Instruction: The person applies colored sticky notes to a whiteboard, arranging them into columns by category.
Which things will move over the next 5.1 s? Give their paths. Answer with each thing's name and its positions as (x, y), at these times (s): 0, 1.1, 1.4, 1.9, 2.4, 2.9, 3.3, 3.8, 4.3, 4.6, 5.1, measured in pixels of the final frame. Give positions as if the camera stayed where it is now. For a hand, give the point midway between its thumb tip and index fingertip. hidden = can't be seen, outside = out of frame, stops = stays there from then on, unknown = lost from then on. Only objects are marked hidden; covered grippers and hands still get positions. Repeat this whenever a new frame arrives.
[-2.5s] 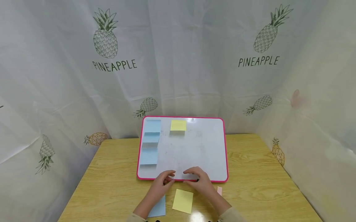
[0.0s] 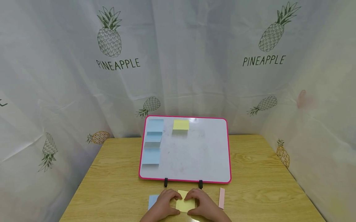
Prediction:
yellow sticky note: (185, 202) (184, 199) (184, 197) (184, 192) (185, 190) (185, 191) (185, 190) (186, 188) (186, 184) (187, 183) (189, 179)
left hand: (182, 210) (182, 206) (181, 204) (179, 201) (178, 199) (181, 205) stops
right hand: (186, 210) (188, 203) (189, 200) (189, 194) (190, 194) (190, 194) (190, 192) (192, 190) (194, 186) (195, 185) (197, 179)

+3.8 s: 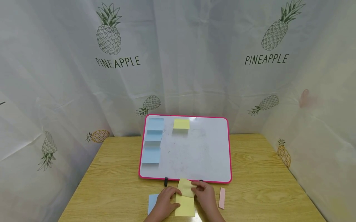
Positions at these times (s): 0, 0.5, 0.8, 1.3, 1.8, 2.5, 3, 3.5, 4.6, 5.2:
yellow sticky note: (186, 188) (187, 184) (187, 183) (189, 179) (189, 167) (182, 144) (181, 138) stops
left hand: (182, 205) (182, 204) (182, 204) (181, 203) (180, 197) (173, 158) (174, 148) (174, 144) (177, 141) (176, 140)
right hand: (192, 190) (195, 186) (195, 185) (197, 179) (197, 168) (189, 152) (186, 146) (185, 144) (183, 144) (180, 141)

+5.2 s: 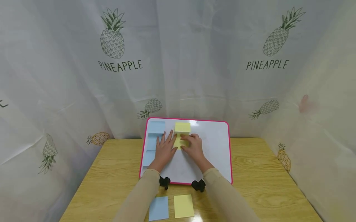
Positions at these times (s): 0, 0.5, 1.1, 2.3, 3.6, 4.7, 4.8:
left hand: (177, 143) (177, 143) (178, 143) (179, 158) (180, 195) (181, 217) (181, 217)
right hand: (181, 145) (185, 144) (187, 145) (188, 162) (189, 202) (187, 211) (187, 211)

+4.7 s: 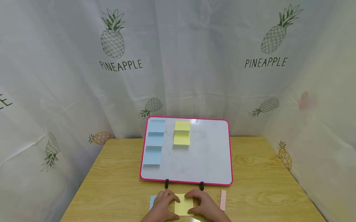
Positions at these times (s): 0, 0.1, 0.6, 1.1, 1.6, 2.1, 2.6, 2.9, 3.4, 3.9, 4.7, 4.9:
yellow sticky note: (184, 204) (184, 204) (184, 204) (184, 202) (183, 199) (183, 195) (184, 193) (184, 193) (185, 194) (185, 192) (185, 188) (186, 186)
left hand: (181, 215) (181, 214) (181, 211) (180, 208) (180, 209) (178, 206) (178, 209) (179, 209) (180, 208) (180, 207) (179, 205) (179, 204)
right hand: (187, 208) (187, 209) (187, 209) (187, 208) (188, 202) (189, 198) (190, 194) (190, 197) (190, 199) (192, 195) (193, 191) (194, 189)

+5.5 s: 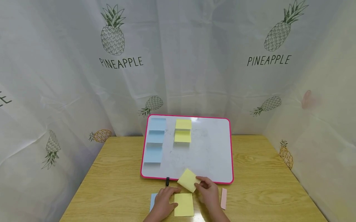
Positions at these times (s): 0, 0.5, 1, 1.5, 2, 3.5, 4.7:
yellow sticky note: (188, 180) (190, 174) (189, 168) (183, 157) stops
left hand: (180, 202) (180, 203) (180, 203) (177, 180) (177, 164) (179, 158) (178, 157)
right hand: (197, 184) (198, 176) (198, 169) (192, 166) (189, 164) (184, 160) (189, 160)

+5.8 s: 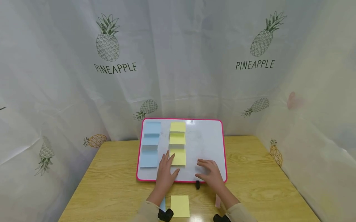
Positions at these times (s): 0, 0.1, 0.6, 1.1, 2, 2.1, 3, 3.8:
narrow pink sticky note pad: (218, 201) (218, 201) (218, 201) (218, 193) (207, 197) (204, 198) (194, 198) (194, 202)
left hand: (178, 164) (180, 165) (194, 174) (200, 196) (195, 206) (196, 207) stops
right hand: (197, 172) (201, 174) (218, 193) (220, 200) (208, 202) (205, 203) (195, 203) (197, 205)

